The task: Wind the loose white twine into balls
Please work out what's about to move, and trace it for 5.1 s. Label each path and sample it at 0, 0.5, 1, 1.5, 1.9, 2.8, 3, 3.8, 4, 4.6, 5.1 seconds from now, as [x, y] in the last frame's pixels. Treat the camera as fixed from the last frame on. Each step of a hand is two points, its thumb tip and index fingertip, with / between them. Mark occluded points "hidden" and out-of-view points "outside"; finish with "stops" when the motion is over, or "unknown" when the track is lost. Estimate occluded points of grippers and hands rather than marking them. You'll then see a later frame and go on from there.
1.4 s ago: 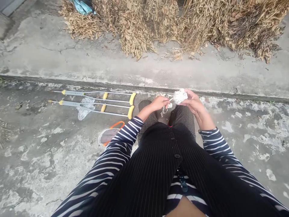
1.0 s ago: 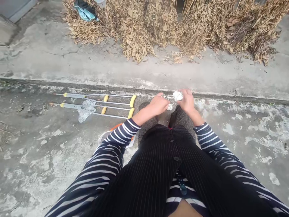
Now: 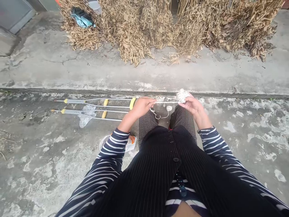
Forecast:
ball of white twine: [183, 96] [189, 92] [175, 96] [171, 106] [181, 94] [192, 81] [178, 98] [179, 95] [173, 103] [186, 89] [177, 98]
left hand: [155, 103]/[154, 107] [150, 103]/[150, 106] [162, 108]/[163, 111] [171, 93]/[172, 96] [174, 110]/[171, 115] [175, 105]/[173, 109] [170, 101]/[169, 105] [173, 101]/[169, 106] [173, 97]/[170, 102] [174, 105]/[172, 110] [172, 101]/[170, 106]
right hand: [184, 100]/[183, 91] [187, 98]/[188, 87] [177, 102]/[176, 89] [174, 111]/[170, 99] [180, 99]/[185, 90] [187, 90]/[196, 82] [179, 103]/[181, 94] [179, 101]/[182, 92] [177, 107]/[177, 99] [184, 95]/[184, 84] [176, 104]/[179, 96]

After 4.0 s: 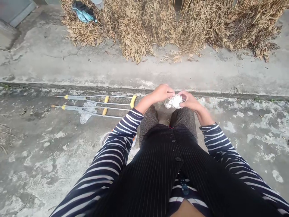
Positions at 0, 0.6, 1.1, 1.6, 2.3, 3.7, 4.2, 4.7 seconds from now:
ball of white twine: [175, 101] [188, 87] [179, 96] [177, 101] [179, 98] [177, 100] [186, 94] [177, 101]
left hand: [175, 95]/[172, 100] [176, 104]/[174, 108] [174, 100]/[172, 104] [175, 89]/[175, 91] [174, 98]/[170, 103] [171, 103]/[171, 107] [178, 104]/[176, 109] unknown
right hand: [179, 106]/[179, 97] [186, 94]/[187, 82] [177, 102]/[180, 94] [177, 107]/[178, 95] [179, 102]/[180, 94] [174, 105]/[179, 96] [183, 97]/[189, 91] [177, 107]/[179, 97]

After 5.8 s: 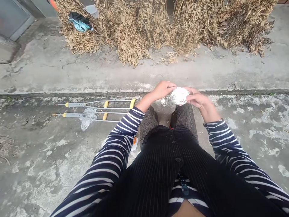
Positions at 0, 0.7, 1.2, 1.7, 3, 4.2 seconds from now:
ball of white twine: [179, 96] [193, 77] [173, 101] [186, 79] [176, 99] [176, 98]
left hand: [176, 89]/[176, 92] [171, 109]/[167, 114] [168, 86]/[167, 91] [175, 101]/[172, 106] [172, 93]/[170, 96] [174, 89]/[172, 93]
right hand: [184, 100]/[180, 91] [188, 81]/[195, 75] [175, 107]/[174, 96] [182, 87]/[189, 77] [178, 102]/[176, 96] [179, 103]/[176, 95]

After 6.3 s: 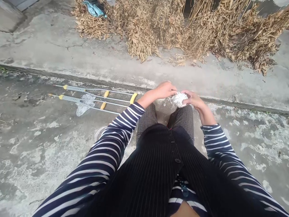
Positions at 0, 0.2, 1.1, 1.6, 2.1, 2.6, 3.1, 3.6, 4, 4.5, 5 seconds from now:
ball of white twine: hidden [184, 101] [184, 103] [197, 86] [200, 66] [181, 100] [202, 70] [177, 103] [190, 83] [185, 91] [183, 97]
left hand: [178, 93]/[174, 97] [181, 91]/[178, 96] [179, 93]/[177, 96] [178, 97]/[177, 101] [179, 86]/[174, 93] [177, 90]/[175, 93] [176, 97]/[174, 102] [173, 89]/[169, 94] [177, 93]/[173, 99] [176, 94]/[172, 100] [177, 96]/[174, 100]

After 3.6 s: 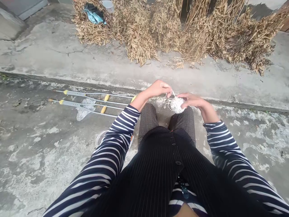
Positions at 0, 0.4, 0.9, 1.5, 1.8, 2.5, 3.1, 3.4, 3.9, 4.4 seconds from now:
ball of white twine: [177, 105] [190, 85] [185, 93] [183, 99] [184, 99] [186, 99] [178, 104] [191, 93] [181, 93] [185, 103]
left hand: [173, 92]/[169, 97] [177, 95]/[174, 101] [177, 97]/[172, 103] [177, 98]/[174, 102] [181, 106]/[177, 111] [178, 97]/[176, 102] [176, 97]/[173, 102] [178, 98]/[175, 103] [176, 96]/[172, 101] [177, 96]/[174, 100]
right hand: [180, 107]/[176, 100] [191, 92]/[187, 83] [183, 99]/[189, 88] [185, 104]/[182, 92] unknown

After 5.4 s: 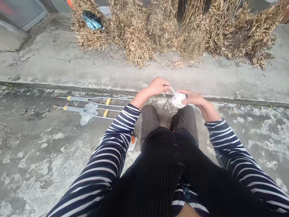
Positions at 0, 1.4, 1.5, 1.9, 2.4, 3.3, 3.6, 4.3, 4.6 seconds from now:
ball of white twine: [179, 100] [183, 93] [186, 87] [214, 46] [194, 79] [177, 105] [179, 100] [195, 91] [201, 84]
left hand: [172, 89]/[168, 94] [173, 95]/[172, 100] [175, 96]/[173, 102] [169, 76]/[167, 82] [159, 23]/[162, 42] [172, 97]/[170, 100] [172, 98]/[171, 100] [160, 99]/[160, 104] [169, 107]/[169, 104]
right hand: [179, 101]/[177, 92] [186, 97]/[183, 83] [189, 92]/[186, 78] [214, 62]/[222, 27] unknown

